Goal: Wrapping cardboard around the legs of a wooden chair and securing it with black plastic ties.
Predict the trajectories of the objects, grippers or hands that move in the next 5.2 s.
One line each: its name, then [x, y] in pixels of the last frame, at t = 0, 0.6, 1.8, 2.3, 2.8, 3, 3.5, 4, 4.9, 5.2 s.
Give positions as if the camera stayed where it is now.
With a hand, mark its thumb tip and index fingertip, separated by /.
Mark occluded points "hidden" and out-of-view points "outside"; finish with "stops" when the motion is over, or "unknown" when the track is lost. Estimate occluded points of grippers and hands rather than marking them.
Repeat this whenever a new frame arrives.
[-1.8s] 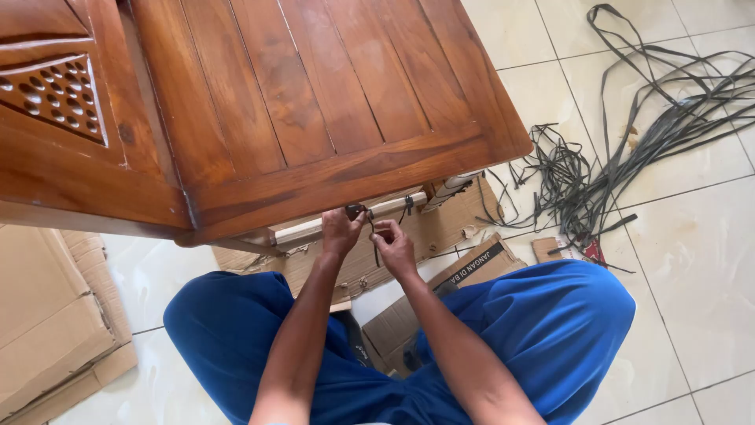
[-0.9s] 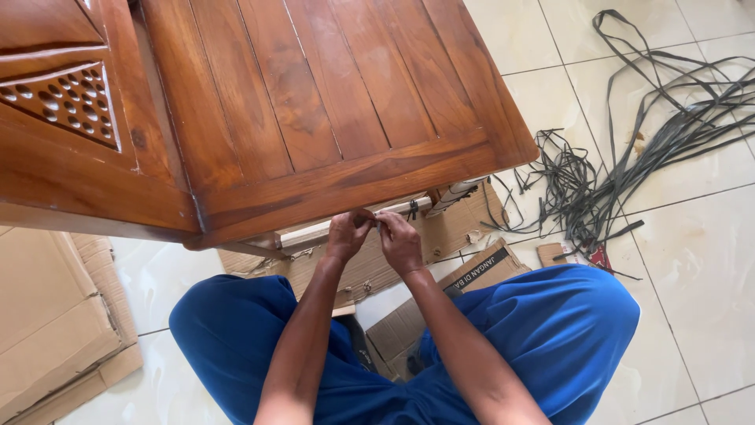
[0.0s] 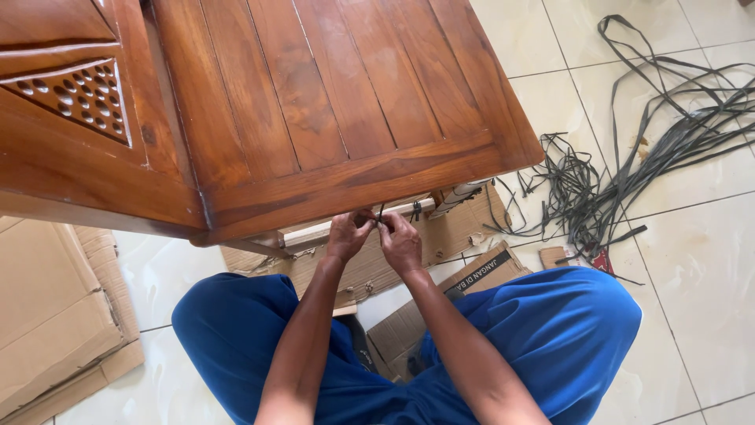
black plastic tie: [377, 216] [377, 217] [379, 214] [377, 218] [376, 217] [375, 215] [378, 217] [392, 227] [384, 210] [384, 210]
left hand: [374, 225]/[374, 219] [375, 226]/[375, 220] [375, 225]/[379, 218] [371, 218]/[375, 212] [370, 213]/[371, 209] [369, 209]/[367, 208] [377, 217]/[374, 202] [389, 217]/[390, 205] [449, 262]/[448, 262] [445, 261]/[446, 259]
right hand: [380, 224]/[380, 220] [381, 223]/[379, 220] [382, 220]/[381, 218] [378, 226]/[381, 223] [378, 233]/[380, 234] [378, 235]/[380, 237] [381, 240]/[383, 240] [404, 242]/[406, 237] [519, 235]/[516, 229] [503, 241]/[508, 226]

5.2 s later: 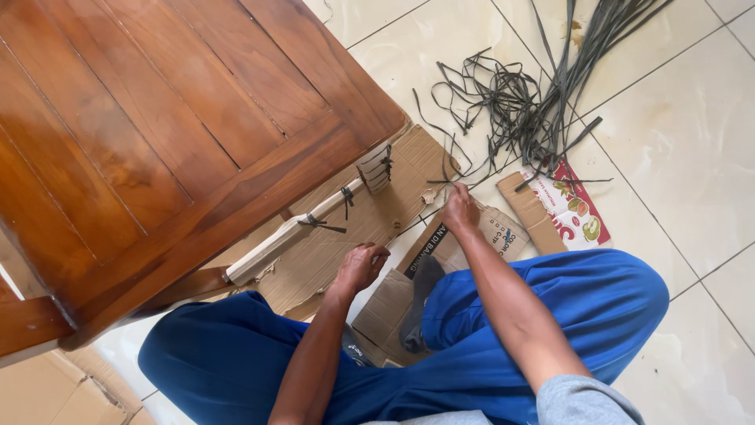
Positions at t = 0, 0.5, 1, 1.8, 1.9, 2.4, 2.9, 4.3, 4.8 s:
black plastic tie: [446, 175] [396, 210] [370, 242] [334, 269] [336, 266] [323, 262] [317, 261] [298, 236] [296, 235]
left hand: [385, 259]/[386, 257] [378, 255]/[378, 251] [358, 252]/[358, 249] [277, 263]/[272, 255] [274, 261]/[258, 245] [279, 258]/[269, 246] [263, 247]/[266, 248] [278, 241]/[271, 250] [269, 245]/[269, 247]
right hand: [448, 212]/[451, 194] [400, 236]/[394, 227] [359, 270]/[359, 266] [316, 285]/[319, 280] [318, 282]/[318, 277] [295, 266]/[293, 260] [281, 258]/[283, 254] [273, 261]/[276, 268] [268, 238]/[268, 249]

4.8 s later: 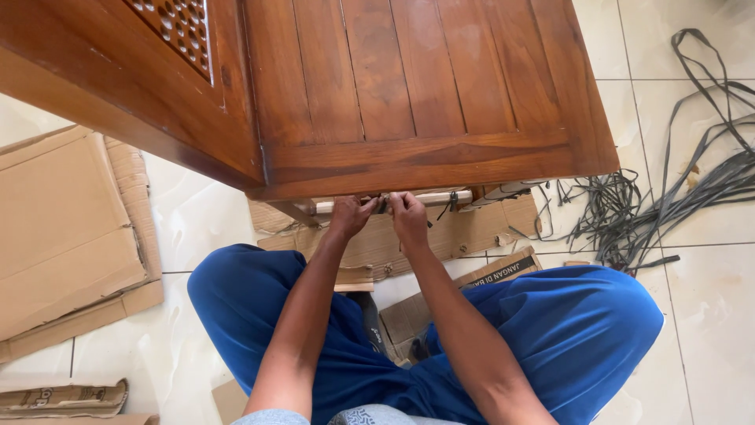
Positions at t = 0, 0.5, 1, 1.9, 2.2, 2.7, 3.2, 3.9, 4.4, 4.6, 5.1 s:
right hand: [393, 194]/[389, 203] [391, 192]/[390, 192] [391, 191]/[390, 192] [389, 181]/[389, 191] [394, 190]/[392, 202] [386, 223]/[389, 213] [378, 217]/[380, 217] [376, 228]/[374, 231] [375, 221]/[380, 222] [375, 219]/[378, 219] [388, 206]/[392, 208]

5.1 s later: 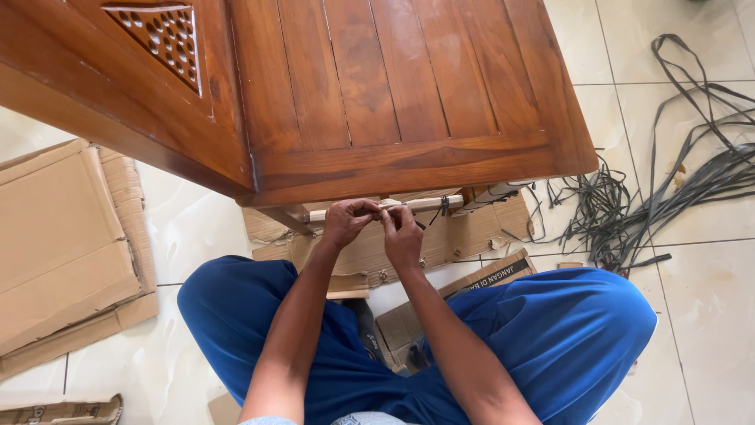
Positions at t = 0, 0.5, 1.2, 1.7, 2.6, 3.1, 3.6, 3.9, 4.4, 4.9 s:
left hand: [373, 220]/[379, 212] [375, 216]/[378, 209] [379, 217]/[379, 210] [372, 207]/[372, 206] [361, 201]/[361, 197] [368, 203]/[367, 203] [375, 206]/[373, 202] [372, 214]/[376, 207] stops
right hand: [384, 212]/[388, 214] [380, 213]/[380, 212] [382, 215]/[378, 214] [377, 215]/[378, 211] [375, 230]/[377, 231] [379, 223]/[378, 215] [373, 215]/[374, 209] [376, 210]/[374, 213] [379, 208]/[383, 208] [373, 211]/[372, 207]

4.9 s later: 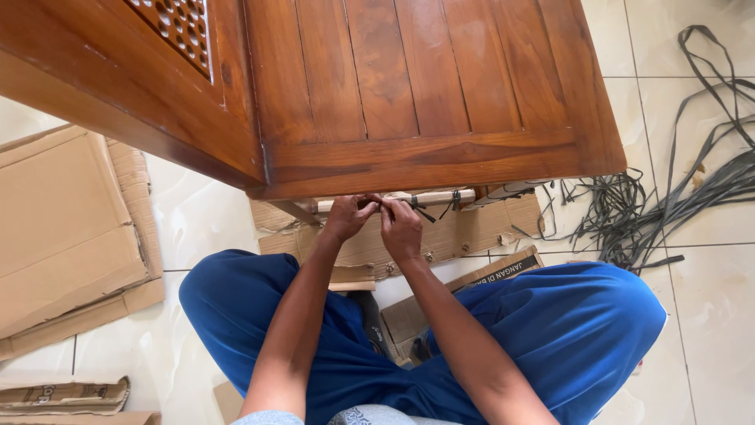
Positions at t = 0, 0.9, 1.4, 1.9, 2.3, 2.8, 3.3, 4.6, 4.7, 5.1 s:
black plastic tie: [380, 204] [380, 205] [379, 203] [379, 204] [380, 204] [380, 204] [379, 207] [367, 194] stops
left hand: [377, 209]/[382, 203] [375, 209]/[376, 204] [374, 208]/[379, 204] [375, 211]/[380, 204] [374, 210]/[379, 204] [374, 208]/[379, 203] [373, 205]/[377, 202] [434, 229]/[436, 226] [445, 242]/[446, 242] [460, 269]/[460, 268]
right hand: [381, 206]/[380, 202] [383, 210]/[381, 205] [382, 212]/[380, 205] [380, 212]/[380, 206] [378, 213]/[379, 207] [379, 215]/[382, 211] [381, 223]/[381, 222] [420, 248]/[421, 246] [438, 244]/[437, 246] [515, 239]/[515, 232]

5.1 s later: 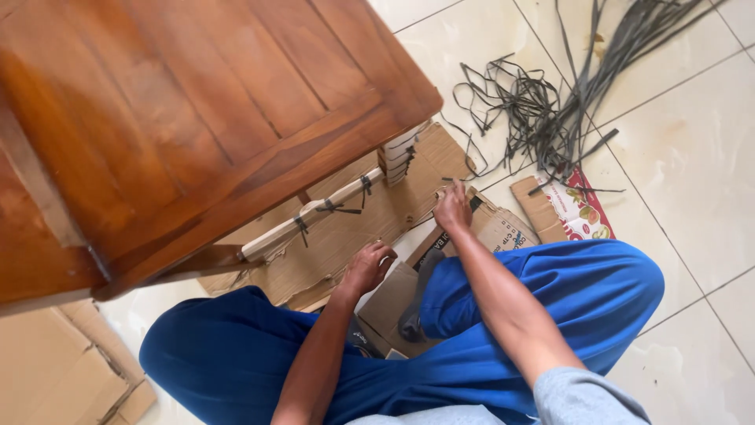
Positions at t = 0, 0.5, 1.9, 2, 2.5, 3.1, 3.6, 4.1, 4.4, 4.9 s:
black plastic tie: [457, 179] [449, 184] [298, 271] [283, 279] [246, 291] [287, 273] [271, 285] [269, 274] [269, 269] [237, 260]
left hand: [392, 260]/[393, 259] [388, 254]/[391, 252] [272, 266]/[285, 265] [254, 280]/[267, 276] [195, 302]/[192, 294] [237, 246]/[233, 235] [245, 235]/[243, 242] [243, 233]/[251, 235] [237, 231]/[241, 233] [223, 238]/[222, 239]
right hand: [443, 202]/[442, 194] [445, 201]/[441, 193] [296, 271]/[301, 271] [283, 282]/[289, 281] [254, 283]/[262, 284] [270, 249]/[272, 247] [251, 253]/[253, 254] [250, 255]/[253, 258] [252, 251]/[251, 261] [239, 262]/[234, 263]

